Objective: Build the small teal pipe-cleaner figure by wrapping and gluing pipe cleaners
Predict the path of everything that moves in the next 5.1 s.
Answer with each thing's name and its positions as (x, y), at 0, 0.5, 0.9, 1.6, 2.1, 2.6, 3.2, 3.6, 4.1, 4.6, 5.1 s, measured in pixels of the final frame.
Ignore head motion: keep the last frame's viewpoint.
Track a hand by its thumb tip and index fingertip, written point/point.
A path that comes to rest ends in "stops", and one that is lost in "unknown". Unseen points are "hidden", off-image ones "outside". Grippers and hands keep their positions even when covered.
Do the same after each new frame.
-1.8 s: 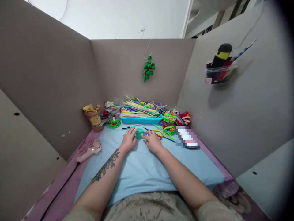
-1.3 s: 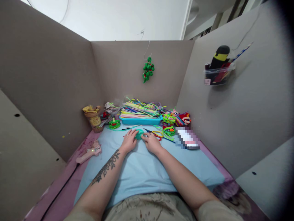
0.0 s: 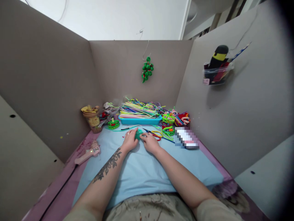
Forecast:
right hand: (145, 141)/(139, 137) (145, 141)/(139, 137) (147, 140)/(141, 136) (144, 137)/(144, 135) (141, 135)/(143, 135) (142, 135)/(143, 136) (142, 135)/(142, 136) (142, 135)/(143, 135) (142, 135)/(142, 136) (142, 133)/(142, 135) (142, 136)/(142, 136)

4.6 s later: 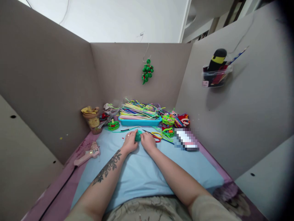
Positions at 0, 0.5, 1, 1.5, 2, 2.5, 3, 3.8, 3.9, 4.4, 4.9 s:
left hand: (135, 142)/(138, 130) (135, 143)/(138, 130) (134, 144)/(140, 137) (134, 143)/(141, 136) (135, 143)/(140, 136) (135, 143)/(140, 136) (134, 144)/(141, 138) (135, 144)/(140, 135) (135, 143)/(139, 133) (135, 143)/(139, 133) (120, 132)/(114, 127)
right hand: (142, 134)/(141, 137) (142, 137)/(142, 137) (142, 137)/(141, 137) (144, 139)/(142, 137) (147, 139)/(144, 136) (146, 139)/(142, 136) (146, 139)/(141, 136) (146, 139)/(140, 136) (146, 139)/(140, 136) (146, 140)/(143, 135) (164, 130)/(164, 126)

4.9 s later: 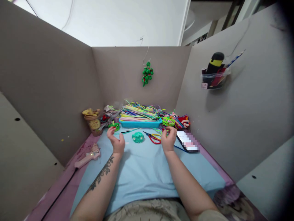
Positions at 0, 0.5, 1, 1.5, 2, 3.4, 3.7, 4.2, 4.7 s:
left hand: (121, 134)/(114, 129) (124, 136)/(122, 131) (125, 136)/(124, 132) (125, 136)/(125, 133) (133, 140)/(135, 139) (134, 139)/(135, 143) (136, 139)/(138, 141) (140, 143)/(142, 142) (125, 136)/(124, 136)
right hand: (164, 131)/(164, 128) (138, 151)/(138, 146) (134, 150)/(133, 146) (133, 150)/(134, 147) (143, 139)/(141, 140) (147, 139)/(146, 142) (141, 141)/(140, 139) (148, 136)/(146, 139) (147, 139)/(145, 139)

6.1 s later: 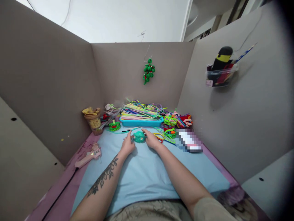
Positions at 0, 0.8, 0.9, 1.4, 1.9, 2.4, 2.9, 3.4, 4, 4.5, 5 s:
left hand: (132, 144)/(132, 130) (136, 146)/(134, 135) (135, 145)/(134, 137) (135, 142)/(134, 139) (135, 143)/(135, 139) (135, 142)/(135, 140) (135, 142)/(135, 140) (135, 142)/(135, 141) (134, 142)/(135, 140) (134, 142)/(135, 140) (129, 142)/(130, 135)
right hand: (148, 139)/(141, 130) (140, 144)/(137, 134) (139, 144)/(136, 134) (140, 144)/(135, 136) (140, 144)/(134, 137) (140, 145)/(134, 137) (140, 145)/(134, 138) (139, 145)/(134, 138) (139, 146)/(134, 138) (139, 145)/(134, 136) (148, 140)/(140, 130)

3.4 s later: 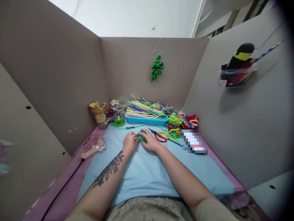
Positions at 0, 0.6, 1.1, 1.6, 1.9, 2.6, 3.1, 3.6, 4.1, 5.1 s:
small teal pipe-cleaner figure: (142, 138) (142, 138) (142, 137) (143, 134) (143, 134) (143, 135) (142, 134) (141, 133) (142, 132) (138, 129)
left hand: (139, 138)/(139, 137) (138, 138)/(139, 137) (138, 139)/(139, 137) (133, 138)/(134, 131) (136, 132)/(137, 129) (139, 131)/(140, 131) (139, 132)/(140, 132) (133, 132)/(135, 127) (138, 133)/(137, 128) (135, 132)/(135, 128)
right hand: (143, 142)/(138, 134) (142, 143)/(138, 134) (142, 142)/(138, 133) (152, 137)/(144, 127) (149, 137)/(146, 130) (150, 138)/(149, 138) (150, 141)/(149, 140) (153, 134)/(148, 130) (149, 138)/(144, 129) (148, 131)/(147, 131)

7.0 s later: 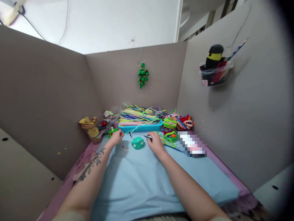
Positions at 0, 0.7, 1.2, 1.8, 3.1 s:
long teal pipe cleaner: (130, 131) (133, 136) (119, 150) (119, 151) (130, 144)
left hand: (122, 134)/(123, 136) (125, 139)/(126, 141) (137, 141)/(138, 142) (135, 143)/(137, 143) (134, 144)/(135, 144)
right hand: (148, 137)/(147, 136) (149, 133)/(148, 133) (155, 132)/(154, 134) (168, 138)/(167, 138) (155, 138)/(153, 139)

